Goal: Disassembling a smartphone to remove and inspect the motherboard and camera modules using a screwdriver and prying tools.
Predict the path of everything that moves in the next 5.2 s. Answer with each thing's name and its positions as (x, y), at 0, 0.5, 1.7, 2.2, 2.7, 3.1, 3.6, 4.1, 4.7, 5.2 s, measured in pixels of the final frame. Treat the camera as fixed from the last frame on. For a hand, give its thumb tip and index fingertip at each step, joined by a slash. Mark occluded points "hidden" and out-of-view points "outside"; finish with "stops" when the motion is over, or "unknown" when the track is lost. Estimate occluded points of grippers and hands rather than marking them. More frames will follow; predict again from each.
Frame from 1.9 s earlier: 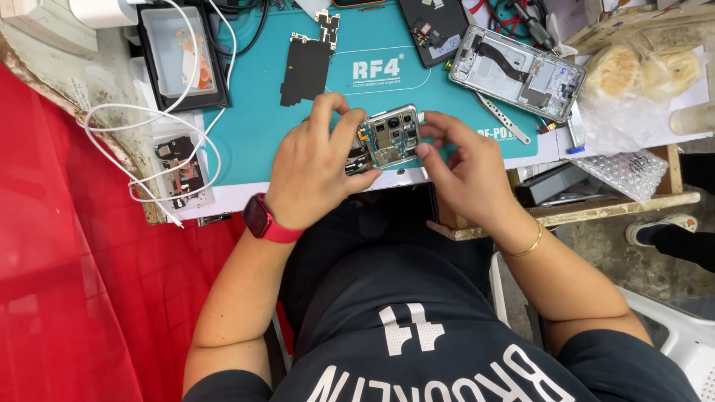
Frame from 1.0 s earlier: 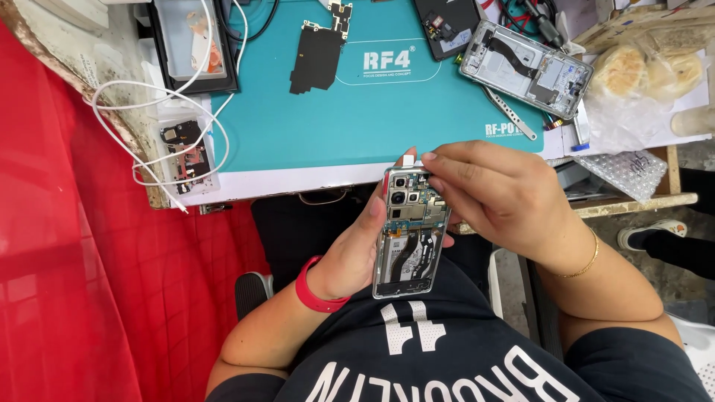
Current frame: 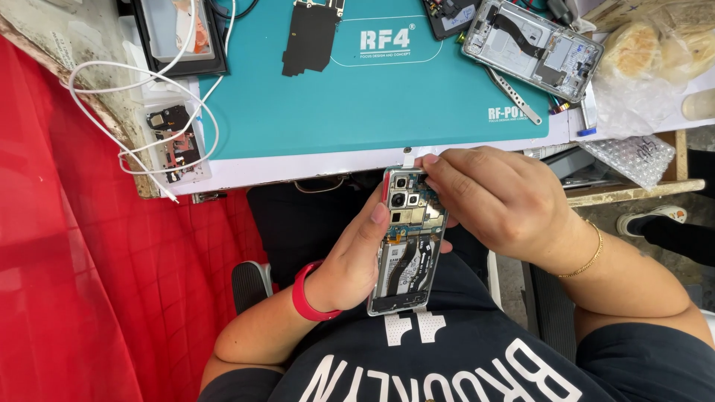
opened smartphone with motherboard: (408, 240) (393, 266) (393, 267) (389, 266) (388, 266) (389, 266) (390, 266) (397, 264) stops
left hand: (381, 206)/(427, 176) (396, 240)/(398, 224) (391, 230)/(397, 210) (386, 216)/(388, 220) (388, 212)/(387, 220) (389, 211)/(390, 220) (389, 212)/(392, 222) (398, 233)/(389, 182) (401, 237)/(384, 188) (404, 235)/(381, 191)
right hand: (435, 184)/(430, 162) (408, 224)/(405, 212) (413, 221)/(407, 212) (408, 219)/(404, 211) (404, 223)/(403, 209) (402, 220)/(400, 206) (403, 220)/(398, 205) (413, 224)/(407, 205) (421, 227)/(411, 215) (418, 226)/(408, 214)

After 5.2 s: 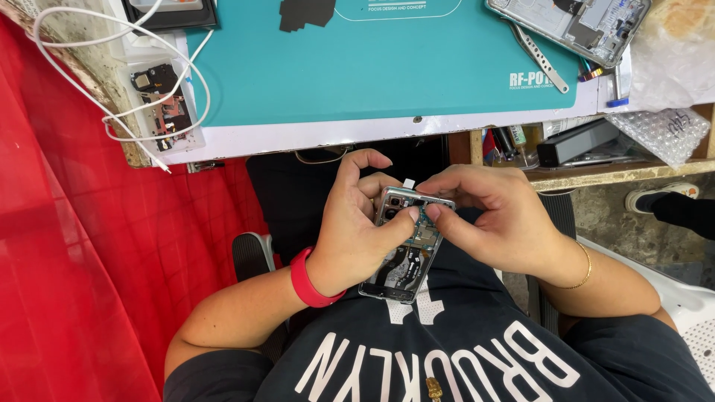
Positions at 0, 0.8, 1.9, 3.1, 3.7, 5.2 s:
opened smartphone with motherboard: (407, 245) (412, 240) (397, 207) (401, 217) (407, 158) (373, 74)
left hand: (413, 213)/(390, 166) (414, 224)/(391, 171) (351, 231)/(448, 209) (357, 249)/(447, 221) (392, 165)/(389, 107) (369, 113)/(387, 21)
right hand: (430, 205)/(419, 192) (438, 202)/(431, 170) (462, 172)/(478, 138) (449, 195)/(453, 194) (477, 154)/(496, 105) (506, 80)/(509, 69)

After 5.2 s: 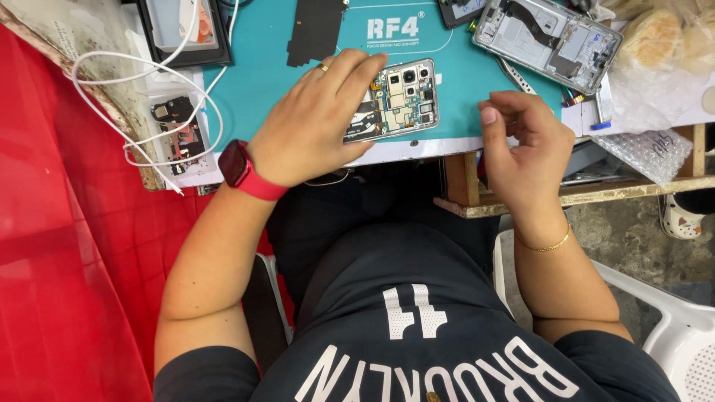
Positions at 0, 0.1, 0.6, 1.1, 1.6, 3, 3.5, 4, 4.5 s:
dark grey screwdriver: (582, 4) (582, 4) (582, 4) (582, 4) (582, 4) (582, 4) (582, 4) (582, 4) outside
left hand: (368, 140)/(382, 61) (369, 139)/(383, 57) (376, 138)/(385, 97) (377, 135)/(392, 100) (391, 135)/(388, 89) (369, 136)/(375, 80) (378, 135)/(371, 83) (377, 127)/(370, 79) (377, 136)/(369, 81)
right hand: (490, 109)/(493, 100) (492, 110)/(493, 100) (471, 117)/(466, 112) (527, 99)/(519, 96) (611, 109)/(611, 102) unknown

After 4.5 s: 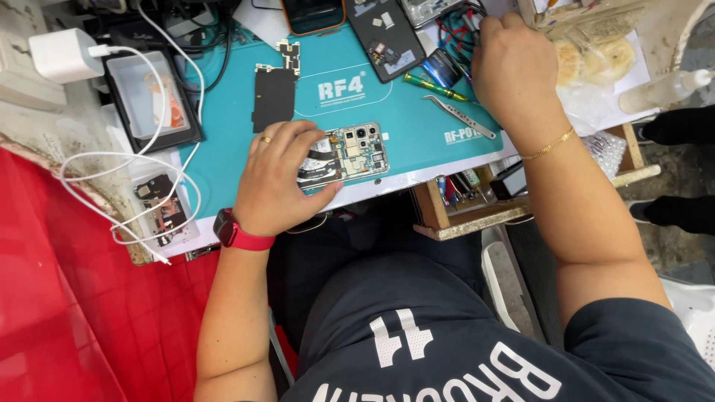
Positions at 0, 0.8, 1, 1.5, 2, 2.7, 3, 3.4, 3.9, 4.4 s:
black charging coil cover: (275, 92) (270, 91) (279, 82) (262, 88) (250, 83) (234, 111) stops
dark grey screwdriver: (439, 44) (348, 56) (366, 52) (375, 55) (326, 63) (342, 77) (343, 78) (343, 80) (349, 76) (353, 76)
left hand: (340, 181)/(325, 136) (269, 118)/(254, 105) (277, 84)/(247, 69) (235, 65)/(225, 65) (229, 78)/(223, 58) (310, 100)/(303, 91) (309, 95)/(305, 100) (308, 92)/(303, 98) (306, 93)/(303, 93) (315, 98)/(302, 84)
right hand: (483, 49)/(492, 45) (347, 58)/(350, 45) (366, 54)/(374, 41) (373, 57)/(382, 41) (331, 64)/(326, 56) (344, 78)/(351, 60) (347, 79)/(356, 63) (346, 83)/(357, 64) (355, 79)/(359, 47) (357, 77)/(365, 48)

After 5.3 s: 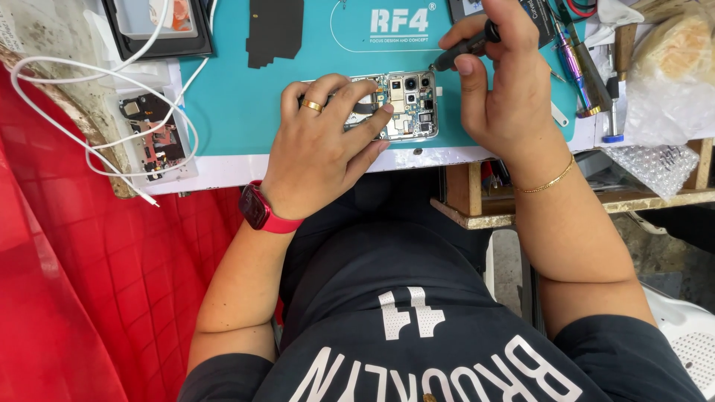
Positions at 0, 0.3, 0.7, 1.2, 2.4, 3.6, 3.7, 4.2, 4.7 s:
dark grey screwdriver: (464, 48) (451, 45) (449, 47) (454, 44) (453, 54) (458, 88) stops
right hand: (467, 58)/outside (442, 57)/(445, 13) (456, 52)/(450, 16) (458, 49)/(464, 10) (434, 58)/(440, 14) (437, 99)/(461, 114) (440, 96)/(467, 113) (431, 99)/(458, 111) (432, 100)/(459, 110)

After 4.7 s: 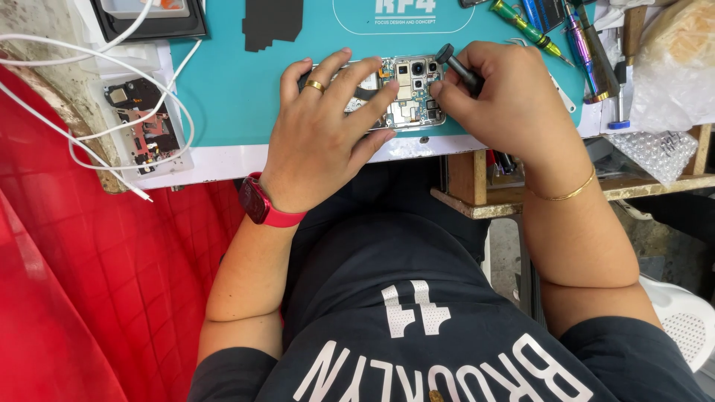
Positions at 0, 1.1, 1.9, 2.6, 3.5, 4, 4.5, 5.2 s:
opened smartphone with motherboard: (373, 96) (417, 139) (422, 142) (426, 141) (421, 224) (424, 225) (421, 222) (384, 90)
dark grey screwdriver: (464, 71) (541, 55) stops
left hand: (393, 124)/(393, 87) (443, 151)/(406, 105) (450, 162)/(405, 112) (440, 153)/(470, 129) (385, 249)/(466, 182) (379, 242)/(456, 184) (394, 247)/(431, 140) (405, 145)/(443, 32)
right hand: (440, 86)/(468, 97) (499, 124)/(502, 106) (509, 126)/(507, 104) (516, 132)/(526, 105) (522, 185)/(550, 161) (510, 190)/(542, 167) (516, 179)/(550, 159) (555, 117)/(545, 86)

